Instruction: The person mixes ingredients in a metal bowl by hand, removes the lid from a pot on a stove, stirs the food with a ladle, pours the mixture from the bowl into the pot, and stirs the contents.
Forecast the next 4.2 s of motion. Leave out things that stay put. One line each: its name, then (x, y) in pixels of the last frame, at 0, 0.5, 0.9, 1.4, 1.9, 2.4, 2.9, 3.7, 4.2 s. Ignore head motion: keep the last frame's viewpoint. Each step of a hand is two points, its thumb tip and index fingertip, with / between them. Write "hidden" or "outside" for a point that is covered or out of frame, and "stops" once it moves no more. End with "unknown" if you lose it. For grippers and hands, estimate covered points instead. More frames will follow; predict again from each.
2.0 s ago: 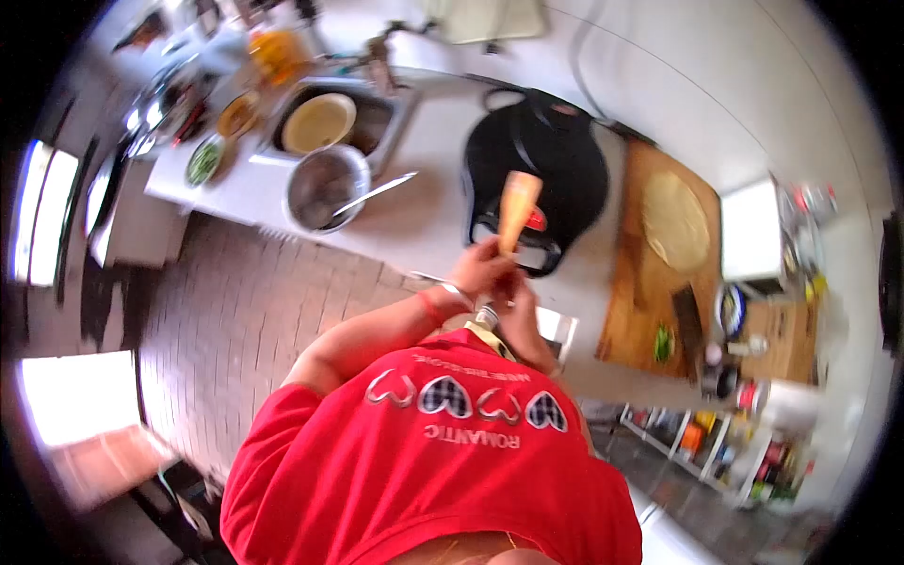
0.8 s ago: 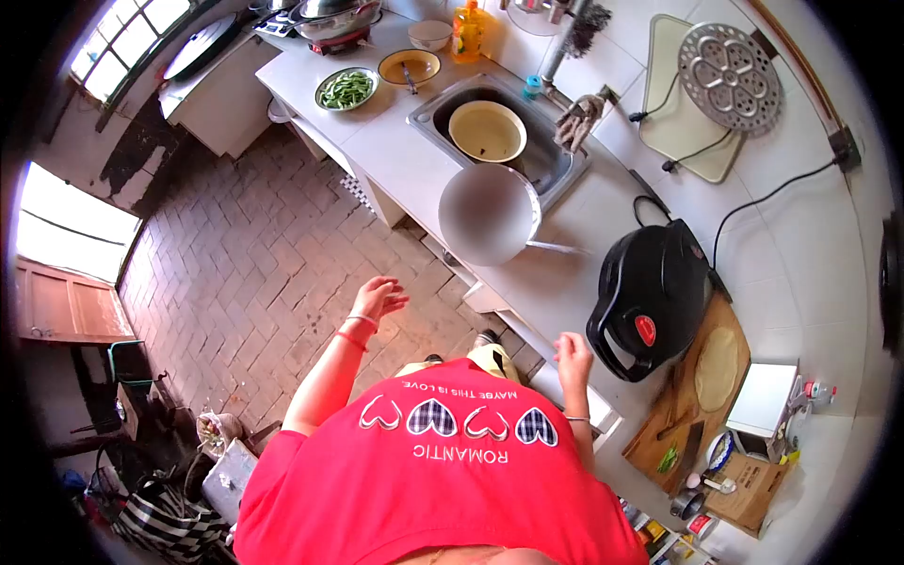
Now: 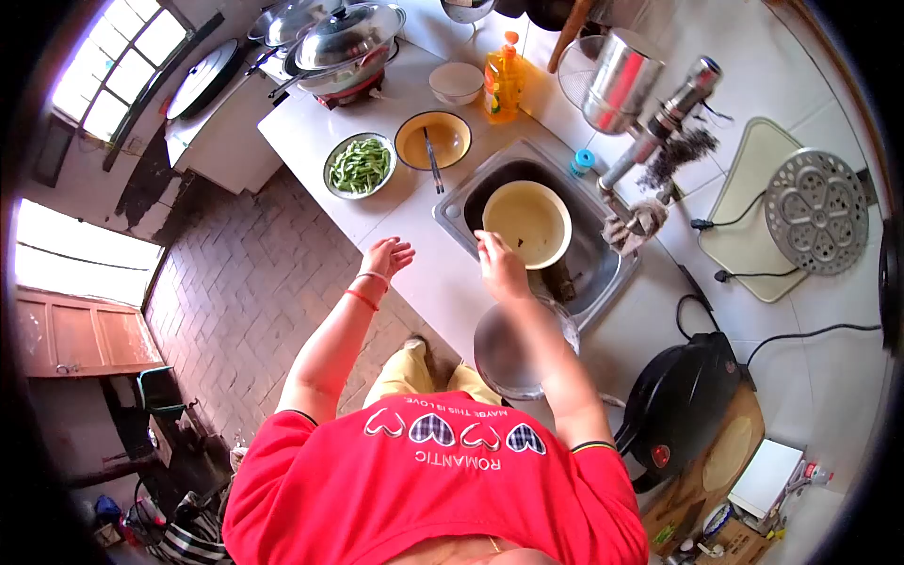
yellow enamel bowl with dark rim: (432, 140) (436, 144) (458, 154) (518, 202) (520, 208) (526, 210) (524, 272) (510, 264) (452, 167)
pair of dark chopsticks: (432, 160) (426, 144) (511, 188) (535, 319) (537, 335) (540, 361) (522, 360) (544, 353) (550, 350)
left hand: (393, 241)/(399, 238) (418, 163)/(425, 167) (435, 160)/(441, 154) (493, 195)/(501, 178) (499, 209)/(501, 191) (502, 211)/(510, 209) (496, 275)/(507, 265) (475, 271)/(487, 268) (430, 185)/(441, 184)
right hand: (485, 250)/(481, 236) (424, 176)/(420, 157) (515, 211)/(513, 202) (533, 355)/(533, 343) (538, 371)/(538, 360) (548, 396)/(544, 386) (527, 354)/(529, 354) (536, 346)/(535, 349) (531, 338)/(534, 340)

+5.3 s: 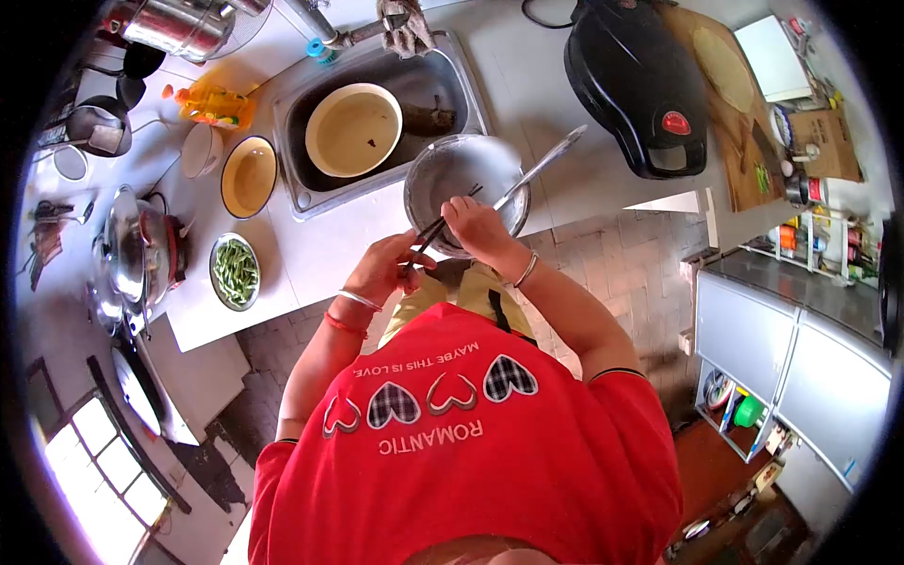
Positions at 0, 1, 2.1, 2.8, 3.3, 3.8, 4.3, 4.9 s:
pair of dark chopsticks: (438, 227) (432, 219) (416, 217) (289, 246) (285, 232) (287, 241) stops
long metal ladle: (527, 177) (527, 177) (527, 177) (521, 180) (525, 188) (481, 236) (427, 254) (450, 255)
left hand: (404, 229)/(426, 244) (429, 242)/(438, 251) (409, 245)/(405, 244) (297, 274)/(297, 273) (299, 264)/(283, 251) (462, 260)/(480, 261) (423, 271)/(435, 268) (433, 281)/(447, 279)
right hand: (453, 221)/(452, 213) (455, 188)/(442, 182) (451, 199)/(439, 185) (477, 196)/(477, 193) (504, 197)/(511, 196) (462, 227)/(476, 233) (471, 206)/(468, 204) (482, 223)/(469, 202)

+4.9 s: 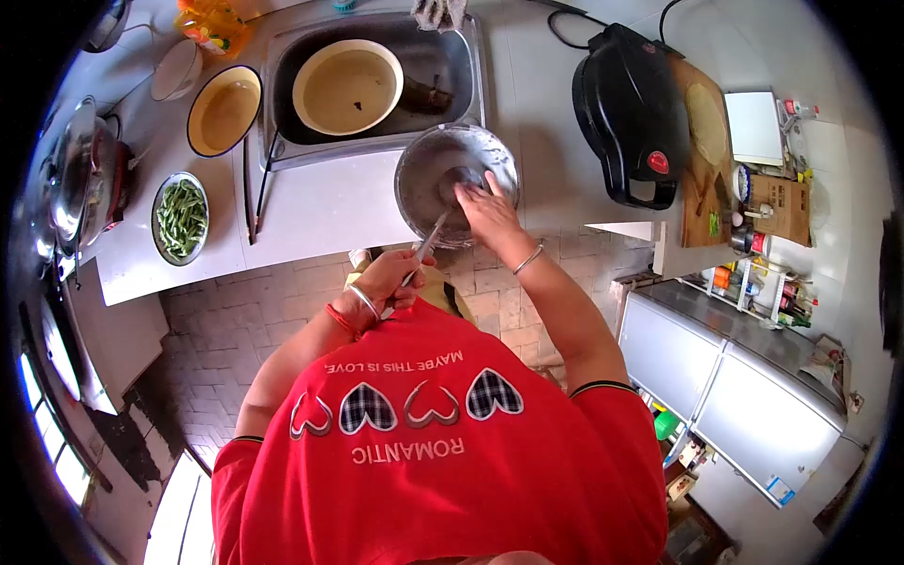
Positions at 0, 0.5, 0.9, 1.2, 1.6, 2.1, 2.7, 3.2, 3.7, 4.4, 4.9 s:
long metal ladle: (431, 237) (426, 233) (405, 224) (403, 222) (408, 220) (410, 230) (403, 221) (428, 213) (421, 230) (413, 240) (401, 242)
left hand: (419, 262)/(432, 262) (417, 261)/(430, 261) (392, 254)/(398, 258) (388, 262)/(384, 256) (389, 260)/(386, 252) (391, 261)/(389, 246) (385, 258)/(384, 248) (425, 238)/(421, 240) (415, 260)/(417, 260) (403, 259)/(408, 264) (400, 246)/(411, 256)
right hand: (466, 212)/(458, 188) (461, 210)/(455, 187) (486, 194)/(484, 183) (461, 193)/(457, 192) (437, 186)/(437, 167) (434, 197)/(432, 172) (461, 184)/(466, 181) (442, 213)/(439, 200) (441, 208)/(444, 207) (449, 198)/(452, 173) (434, 180)/(447, 175)

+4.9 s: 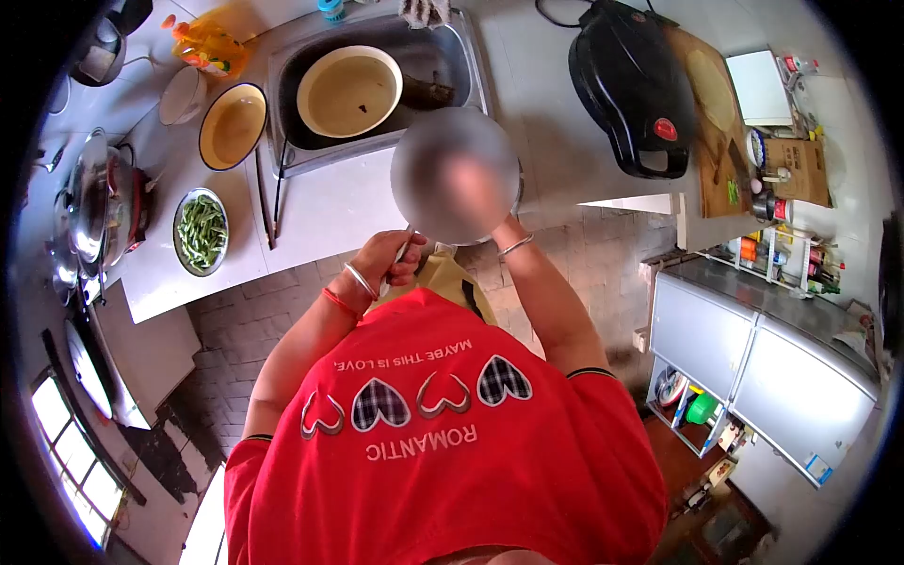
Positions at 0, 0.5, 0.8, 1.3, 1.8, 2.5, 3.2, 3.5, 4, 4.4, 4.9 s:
long metal ladle: (412, 230) (426, 235) (422, 230) (435, 212) (424, 209) (422, 213) (420, 198) (421, 210) (367, 194) (228, 174) (223, 182)
left hand: (411, 232)/(422, 242) (424, 235)/(435, 246) (421, 229)/(433, 240) (428, 238)/(439, 246) (418, 231)/(432, 242) (407, 239)/(421, 255) (396, 238)/(390, 238) (392, 249)/(384, 241) (344, 240)/(336, 234) (247, 211)/(243, 216) (239, 216)/(224, 213)
right hand: (440, 167)/(452, 161) (453, 190)/(454, 170) (449, 220)/(437, 194) (467, 193)/(456, 172) (463, 184)/(456, 174) (479, 180)/(464, 165) (500, 187)/(497, 168) (481, 180)/(482, 176) (476, 191)/(473, 176) (455, 199)/(451, 186) (445, 187)/(443, 175)

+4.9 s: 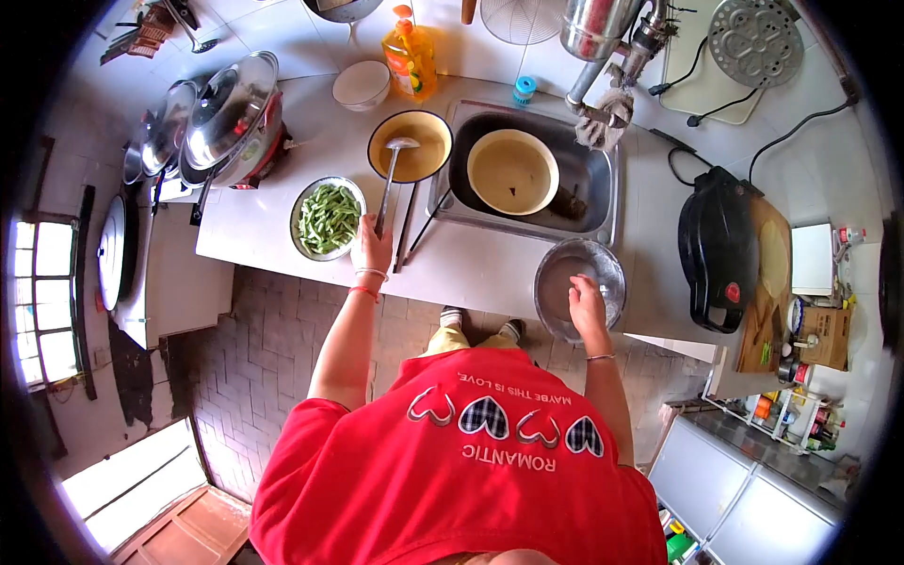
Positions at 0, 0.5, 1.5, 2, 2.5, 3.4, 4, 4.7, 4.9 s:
metal mixing bowl: (579, 290) (579, 290) (599, 281) (597, 288) (599, 269) (592, 260) (587, 275) (595, 291) (601, 291)
left hand: (387, 229)/(374, 218) (387, 227)/(367, 218) (558, 286)/(557, 265) (559, 298)/(559, 290) (564, 293)/(568, 296) (564, 286)/(570, 282) (566, 295)/(573, 286) (572, 308)/(577, 306) (577, 310)/(583, 307)
right hand: (573, 291)/(574, 280) (581, 294)/(588, 276) (578, 325)/(574, 321) (609, 288)/(609, 280) (576, 321)/(567, 314) (600, 322)/(598, 318) (610, 297)/(606, 290) (601, 266)/(605, 260) (572, 269)/(572, 258)

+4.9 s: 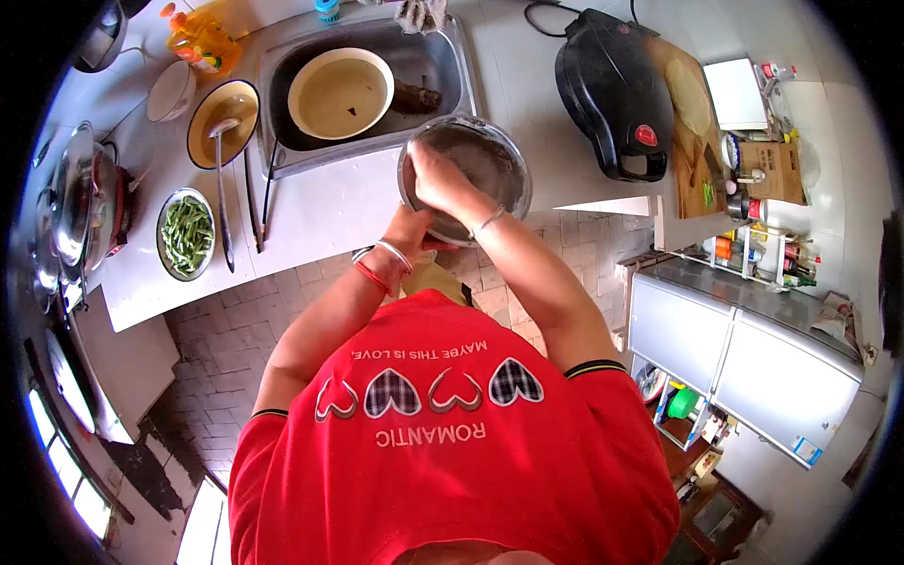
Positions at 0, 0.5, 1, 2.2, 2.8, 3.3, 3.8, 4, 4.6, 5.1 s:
metal mixing bowl: (465, 179) (462, 180) (459, 170) (461, 168) (422, 182) (395, 188) (402, 173) (410, 166) (444, 161) (454, 179)
left hand: (440, 212)/(449, 206) (430, 213)/(435, 199) (427, 210)/(438, 198) (428, 208)/(442, 206) (405, 229)/(415, 221) (373, 232)/(381, 224) (381, 209)/(390, 198) (386, 205)/(389, 192) (416, 206)/(425, 203) (427, 222)/(432, 208)
right hand: (421, 167)/(418, 156) (478, 156)/(485, 153) (442, 180)/(442, 180) (464, 141)/(466, 137) (411, 203)/(412, 204) (414, 145)/(405, 137) (430, 130)/(424, 120) (445, 170)/(442, 168) (416, 179)/(406, 176) (505, 163)/(490, 151)

